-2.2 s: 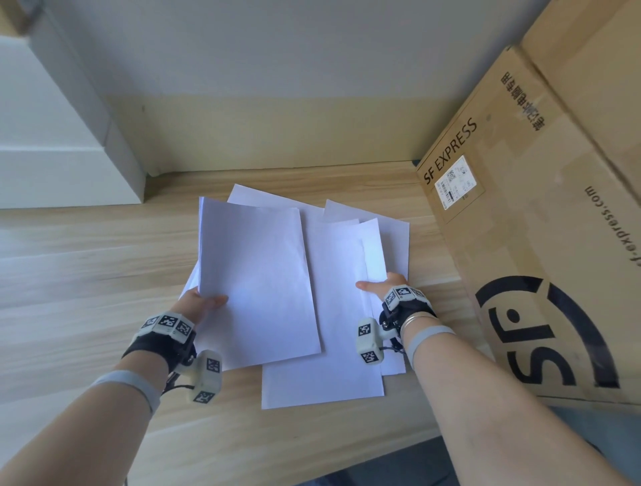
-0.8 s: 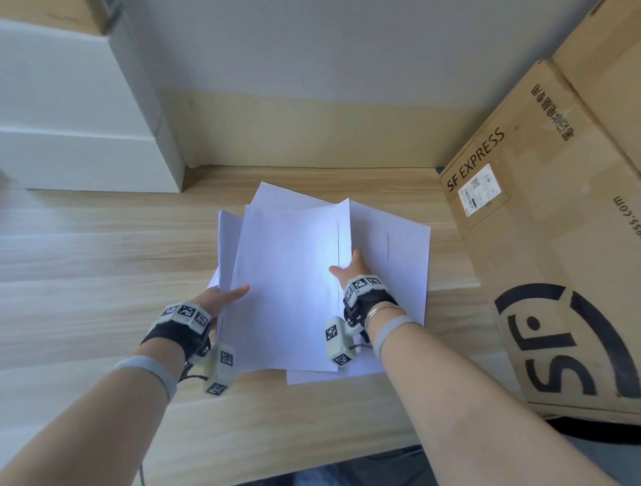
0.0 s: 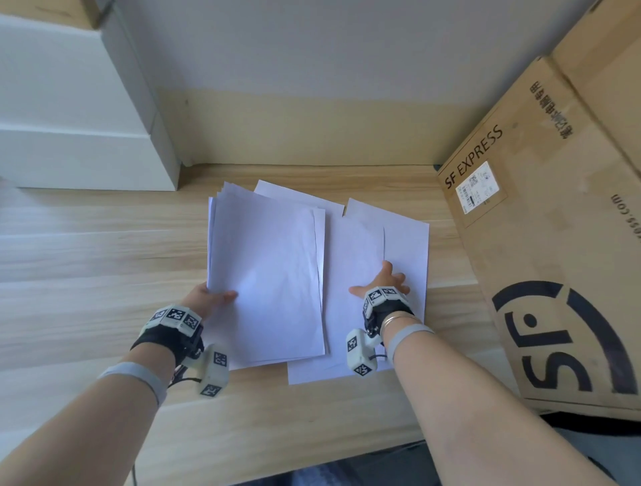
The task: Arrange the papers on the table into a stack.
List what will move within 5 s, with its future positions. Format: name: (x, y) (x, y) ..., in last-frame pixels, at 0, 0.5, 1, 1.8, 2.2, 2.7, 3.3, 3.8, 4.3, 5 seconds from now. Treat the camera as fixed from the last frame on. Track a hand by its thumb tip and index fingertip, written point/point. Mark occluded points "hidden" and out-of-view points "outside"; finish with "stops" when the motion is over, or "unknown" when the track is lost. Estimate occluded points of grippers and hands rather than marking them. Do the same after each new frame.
stack of white papers: (266, 279) (271, 278) (272, 280) (275, 286) (256, 287) (259, 278) (221, 281) (240, 274) (262, 281) (264, 290)
white paper sheet: (361, 276) (364, 277) (372, 281) (394, 244) (301, 282) hidden hidden hidden hidden hidden
few white paper sheets: hidden hidden hidden hidden hidden (325, 221) (306, 247) (334, 257) (348, 293) (346, 294)
left hand: (236, 296)/(226, 295) (241, 294)/(230, 295) (243, 296)/(231, 296) (248, 300)/(235, 298) (246, 293)/(237, 292) (226, 290)/(219, 289) (186, 301)/(183, 298) (207, 290)/(205, 287) (229, 293)/(225, 291) (231, 306)/(227, 301)
right hand: (352, 290)/(382, 268) (381, 284)/(398, 282) (393, 289)/(411, 283) (437, 257)/(434, 253) (344, 266)/(346, 266) (325, 251)/(323, 258) (297, 265)/(319, 235) (343, 254)/(373, 225) (357, 292)/(384, 287) (352, 300)/(375, 290)

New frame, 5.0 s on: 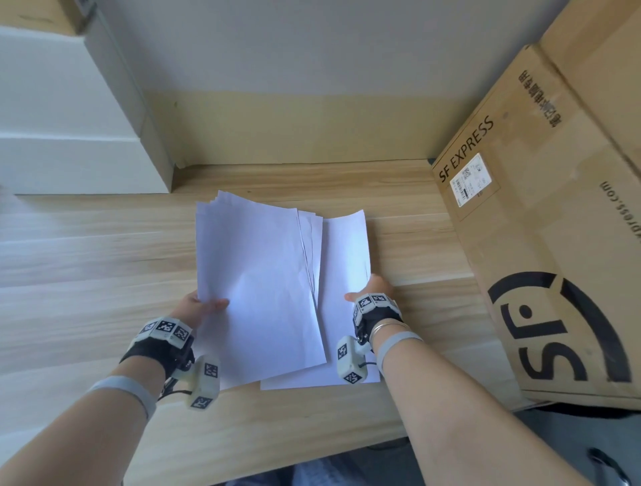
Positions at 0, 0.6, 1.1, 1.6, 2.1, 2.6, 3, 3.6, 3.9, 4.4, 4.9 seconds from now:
stack of white papers: (258, 289) (258, 292) (252, 294) (252, 297) (257, 287) (254, 288) (256, 289) (266, 301) (262, 304) (278, 297) (283, 200)
few white paper sheets: (340, 291) (339, 293) (377, 258) (282, 280) hidden hidden hidden hidden hidden hidden hidden
white paper sheet: hidden hidden (338, 293) (338, 293) (338, 293) (334, 295) (339, 295) (379, 261) (348, 274) hidden hidden
left hand: (226, 305)/(222, 300) (225, 308)/(222, 303) (220, 306)/(212, 303) (223, 292)/(218, 301) (222, 302)/(216, 299) (221, 305)/(214, 301) (223, 306)/(216, 303) (226, 313)/(220, 309) (223, 309)/(219, 313) (248, 304)/(232, 309) (252, 239)/(244, 239)
right hand: (347, 296)/(370, 286) (356, 291)/(368, 282) (423, 256)/(420, 258) (328, 269)/(329, 270) (331, 271)/(339, 262) (343, 287)/(363, 256) (344, 289)/(366, 267) (424, 231)/(428, 225) (391, 242)/(393, 238) (310, 276)/(333, 258) (332, 220)/(339, 221)

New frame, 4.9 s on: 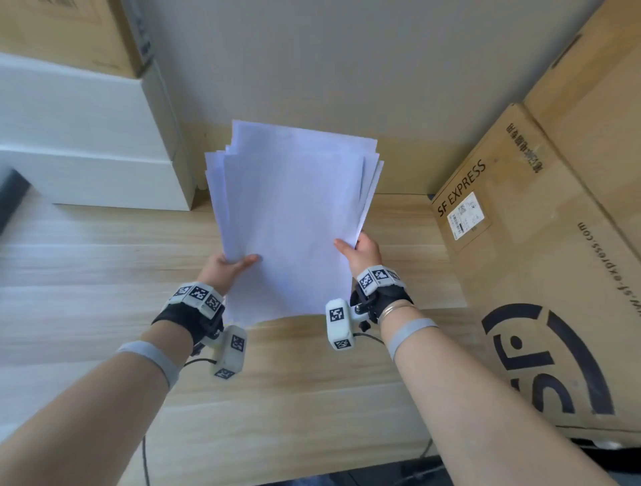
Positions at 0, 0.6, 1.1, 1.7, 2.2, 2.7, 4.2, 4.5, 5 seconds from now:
stack of white papers: (292, 222) (285, 224) (282, 226) (281, 225) (292, 228) (291, 245) (299, 236) (297, 240) (293, 240)
left hand: (262, 255)/(255, 255) (256, 210)/(237, 190) (251, 214)/(233, 195) (228, 171)/(221, 156) (245, 254)/(243, 258) (233, 228)/(239, 234) (261, 261)/(248, 249) (252, 266)/(245, 257) (248, 267)/(243, 261)
right hand: (335, 243)/(342, 244) (320, 220)/(331, 210) (313, 218)/(324, 206) (315, 217)/(325, 215) (326, 222)/(334, 220) (331, 224)/(329, 201) (335, 260)/(344, 254) (338, 266)/(345, 264) (349, 249)/(352, 249)

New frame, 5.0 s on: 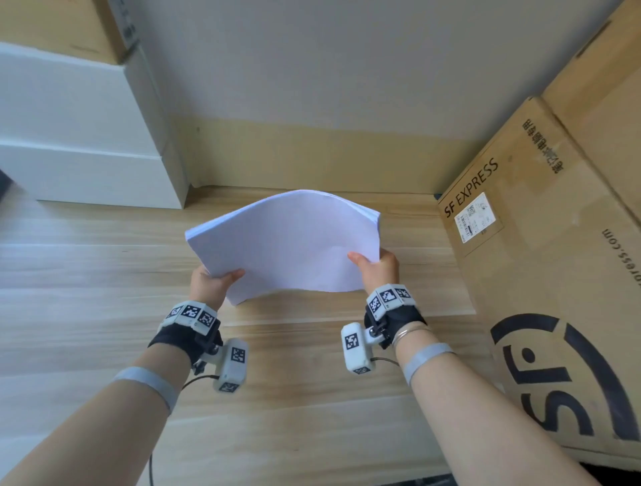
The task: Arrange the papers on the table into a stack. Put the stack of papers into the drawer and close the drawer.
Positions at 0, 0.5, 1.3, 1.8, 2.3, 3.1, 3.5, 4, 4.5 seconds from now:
stack of white papers: (290, 243) (285, 237) (289, 208) (285, 250) (280, 234) (178, 404) outside outside outside
left hand: (241, 272)/(236, 265) (237, 236)/(231, 236) (249, 227)/(247, 225) (259, 270)/(247, 261) (253, 264)/(245, 259) (145, 428)/(125, 436) outside outside outside
right hand: (350, 253)/(353, 253) (345, 203)/(334, 203) (328, 230)/(333, 221) (312, 270)/(324, 256) (309, 261)/(312, 261) (217, 407)/(234, 392) outside outside outside

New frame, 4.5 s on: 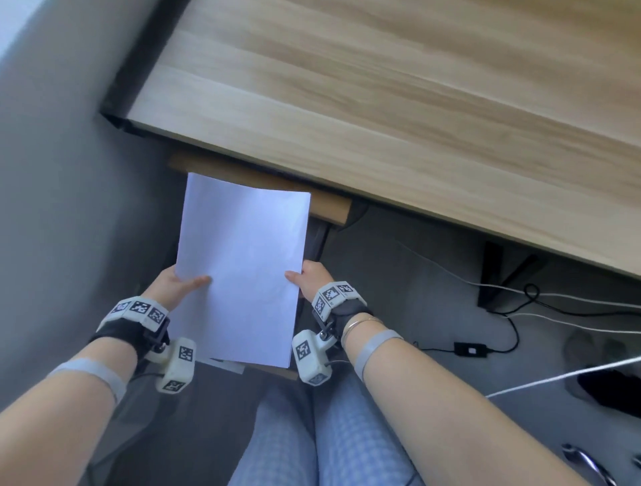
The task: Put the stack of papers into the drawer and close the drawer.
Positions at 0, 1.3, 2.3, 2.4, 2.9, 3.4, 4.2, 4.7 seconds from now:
stack of white papers: (240, 271) (266, 251) (267, 252) (267, 252) (267, 252) (267, 252) (267, 252) hidden
drawer with wooden front: (255, 369) (255, 369) (255, 369) (255, 369) (255, 369) (221, 269) (258, 216) (264, 196)
left hand: (210, 277)/(205, 270) (252, 249)/(245, 251) (242, 242)/(228, 233) (234, 247)/(226, 240) (181, 314)/(167, 307) (179, 326)/(161, 332) (258, 262)/(264, 257) (269, 235)/(275, 218)
right hand: (280, 274)/(289, 279) (282, 254)/(298, 232) (302, 249)/(299, 230) (305, 247)/(298, 232) (298, 257)/(283, 252) (303, 264)/(286, 260) (348, 259)/(333, 252) (349, 254)/(335, 246)

